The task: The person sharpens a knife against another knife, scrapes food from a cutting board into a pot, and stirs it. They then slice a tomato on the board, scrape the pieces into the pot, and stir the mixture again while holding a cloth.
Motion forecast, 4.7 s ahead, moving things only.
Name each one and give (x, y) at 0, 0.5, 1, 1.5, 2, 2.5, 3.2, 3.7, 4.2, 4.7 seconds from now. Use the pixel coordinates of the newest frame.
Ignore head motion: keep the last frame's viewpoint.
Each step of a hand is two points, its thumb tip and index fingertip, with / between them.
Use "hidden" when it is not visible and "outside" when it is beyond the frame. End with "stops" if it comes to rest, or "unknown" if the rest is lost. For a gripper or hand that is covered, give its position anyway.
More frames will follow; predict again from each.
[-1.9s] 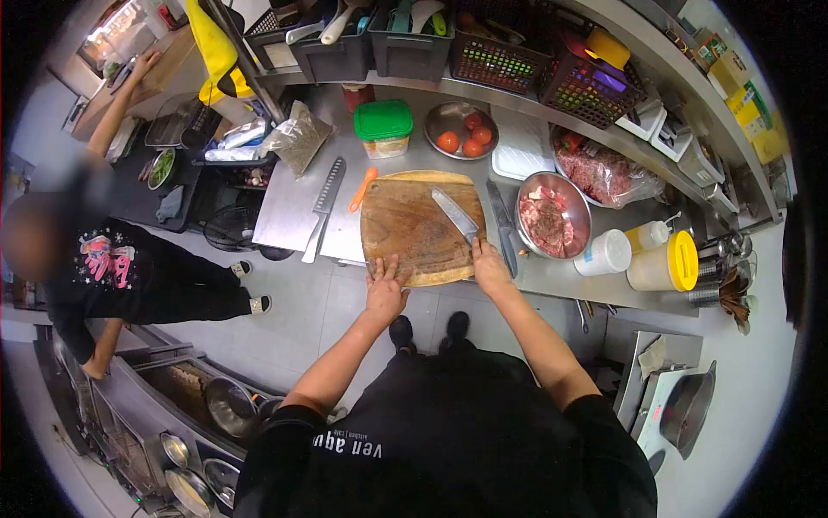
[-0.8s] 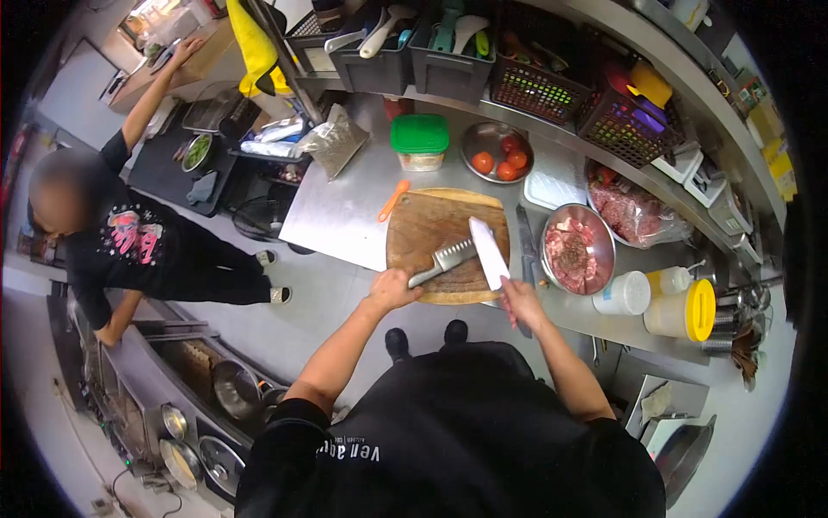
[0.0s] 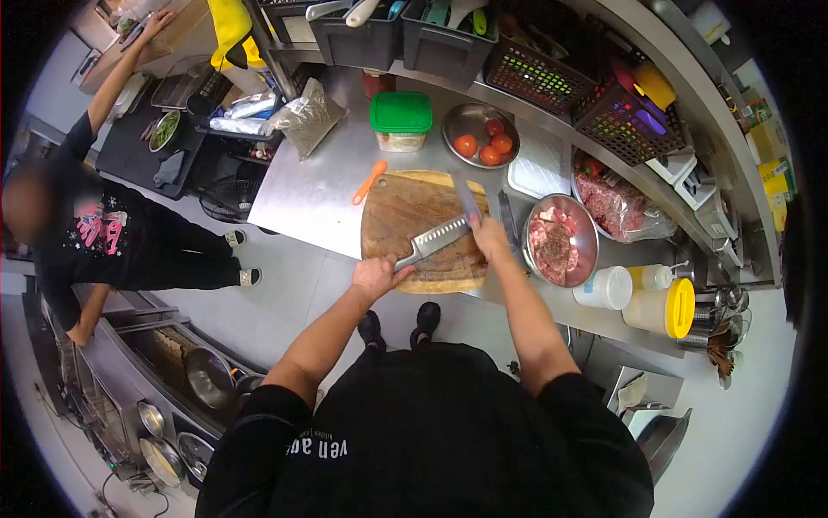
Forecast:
chef's knife with dark handle: (467, 202) (465, 202) (461, 232) (460, 267) (488, 252) (470, 250) (425, 226) (455, 241) (474, 248) (462, 246)
right hand: (471, 210)/(480, 222) (469, 211)/(478, 219) (474, 244)/(479, 255) (476, 271)/(481, 286) (495, 278)/(491, 262) (473, 281)/(472, 263) (444, 251)/(440, 232) (471, 270)/(470, 245) (477, 278)/(476, 254) (468, 273)/(469, 253)

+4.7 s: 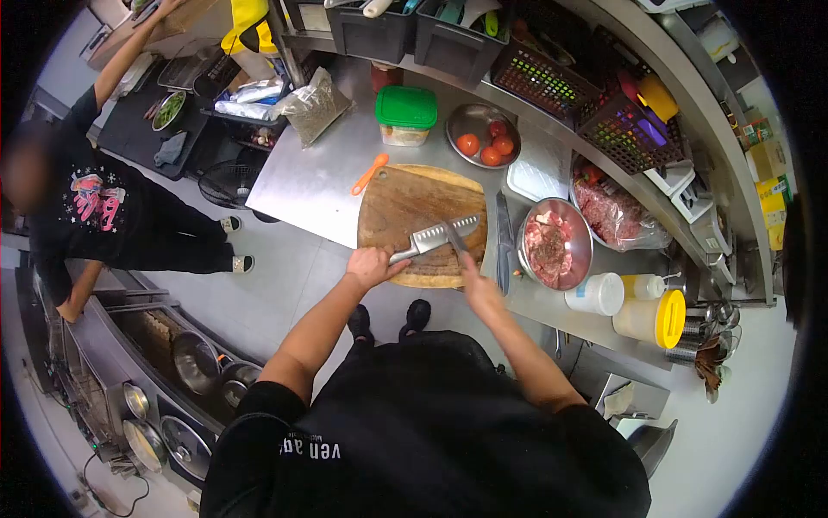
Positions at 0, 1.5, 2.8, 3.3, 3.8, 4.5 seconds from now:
chef's knife with dark handle: (458, 242) (453, 235) (472, 224) stops
right hand: (463, 270)/(465, 250) (463, 254)/(470, 258) (476, 244)/(480, 252) stops

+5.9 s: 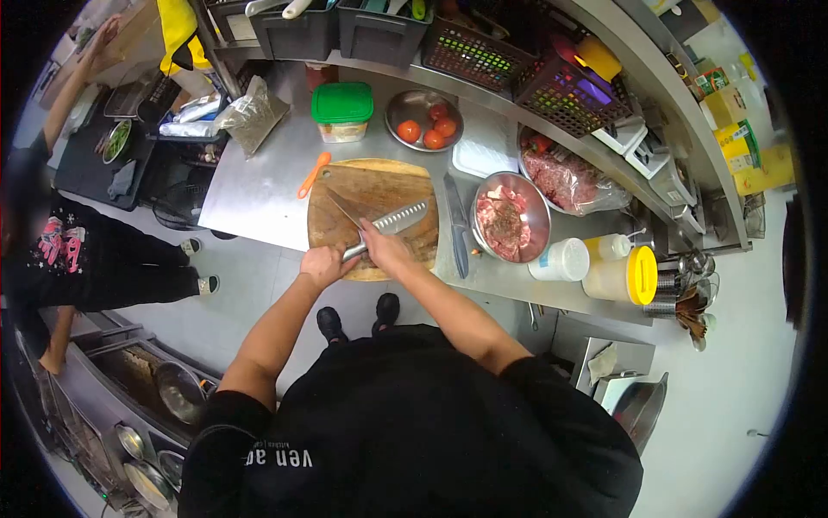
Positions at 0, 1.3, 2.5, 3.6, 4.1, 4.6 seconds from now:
chef's knife with dark handle: (348, 214) (353, 215) (401, 247) (416, 190) (349, 219) (366, 215)
steel santoku knife with dimpled blade: (392, 223) (387, 227) (375, 231) (382, 230) stops
right hand: (365, 232)/(367, 222) (367, 228)/(370, 212) (417, 264)/(424, 272) (426, 201)/(431, 206) (368, 234)/(364, 223) (385, 231)/(385, 222)

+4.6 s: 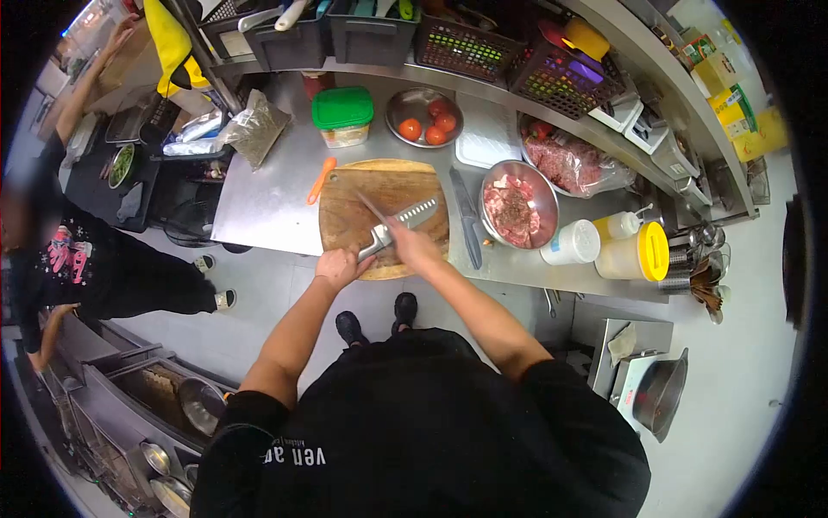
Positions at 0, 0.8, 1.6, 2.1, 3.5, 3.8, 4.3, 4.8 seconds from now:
chef's knife with dark handle: (376, 214) (360, 211) (414, 243) (412, 222) stops
steel santoku knife with dimpled blade: (397, 224) (400, 223) (390, 229) (390, 229) (272, 201) stops
left hand: (372, 256)/(351, 252) (372, 255)/(350, 252) (371, 256)/(349, 254) (371, 256)/(351, 253) (459, 240)/(461, 212) (499, 265)/(509, 241) (642, 349)/(659, 340) (621, 355)/(634, 353)
right hand: (396, 227)/(395, 219) (372, 225)/(378, 208) (430, 260)/(438, 265) (425, 238)/(430, 245) (474, 260)/(474, 254) (561, 335)/(566, 327) (665, 417)/(666, 416) (674, 418)/(674, 419)

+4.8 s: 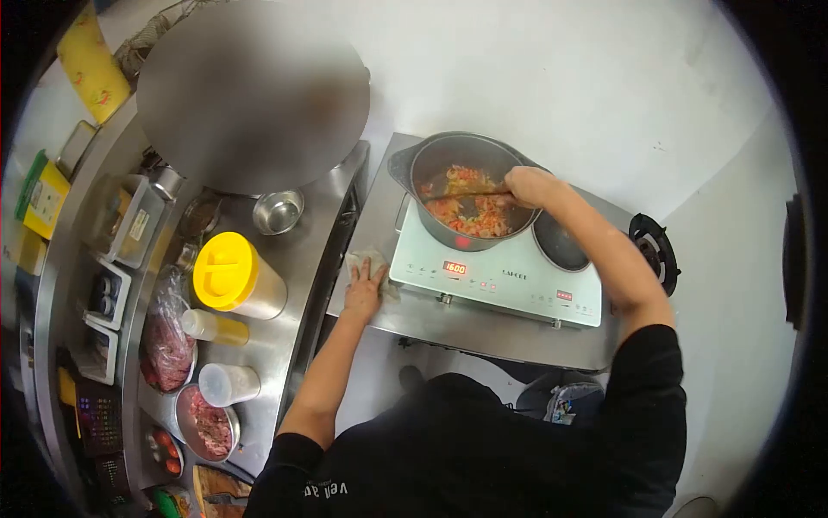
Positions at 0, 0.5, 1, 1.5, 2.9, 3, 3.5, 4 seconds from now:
wooden stirring spoon: (481, 194) (493, 161) (494, 206) (481, 172) hidden hidden hidden hidden
small beige cloth: (371, 271) (403, 163) (407, 172) (360, 277) (353, 297) stops
red tomato: (158, 432) (158, 432) (158, 432) (158, 432) (158, 432) (158, 432) (157, 445) (157, 457)
left hand: (378, 293)/(382, 266) (392, 168)/(394, 146) (397, 176)/(402, 157) (371, 286)/(362, 258) outside (183, 517)/(170, 516) (147, 439)/(141, 434) (151, 458)/(150, 458)
right hand: (508, 191)/(512, 187) (524, 160)/(524, 163) (541, 192)/(544, 191) (497, 168)/(503, 166) (240, 505)/(227, 501) stops

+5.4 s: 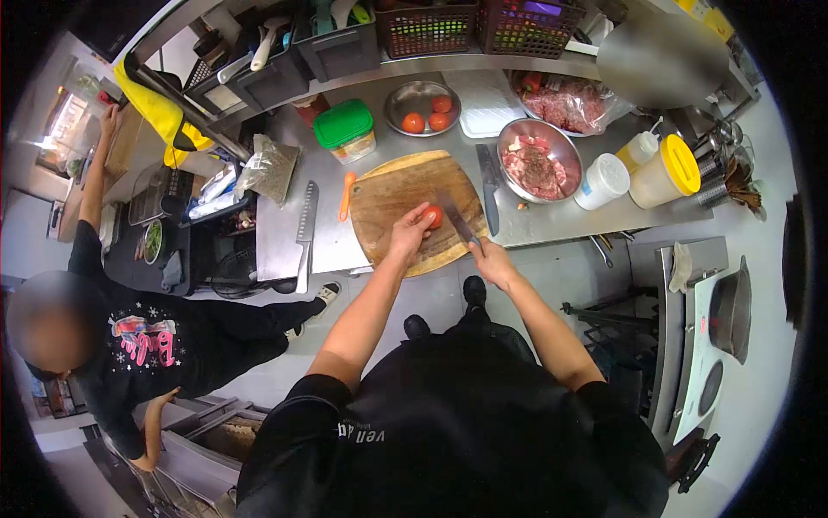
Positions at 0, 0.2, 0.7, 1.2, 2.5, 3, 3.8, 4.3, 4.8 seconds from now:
chef's knife with dark handle: (458, 221) (455, 234) (456, 222) (451, 227) (441, 228) (448, 216) (495, 190) (513, 177) (521, 169)
red tomato: (432, 216) (433, 216) (433, 215) (432, 216) (419, 213) (412, 225) (478, 201) (494, 187) (507, 184)
left hand: (432, 211)/(427, 201) (431, 209)/(424, 202) (432, 208)/(427, 204) (433, 210)/(427, 208) (415, 207)/(416, 205) (407, 226)/(409, 212) (481, 194)/(482, 181) (498, 185)/(488, 174) (509, 184)/(495, 174)
right hand: (470, 242)/(475, 244) (464, 250)/(469, 251) (469, 248)/(477, 250) (466, 255)/(474, 257) (456, 255)/(465, 256) (459, 241)/(461, 230) (503, 220)/(505, 199) (520, 209)/(514, 195) (527, 200)/(526, 178)

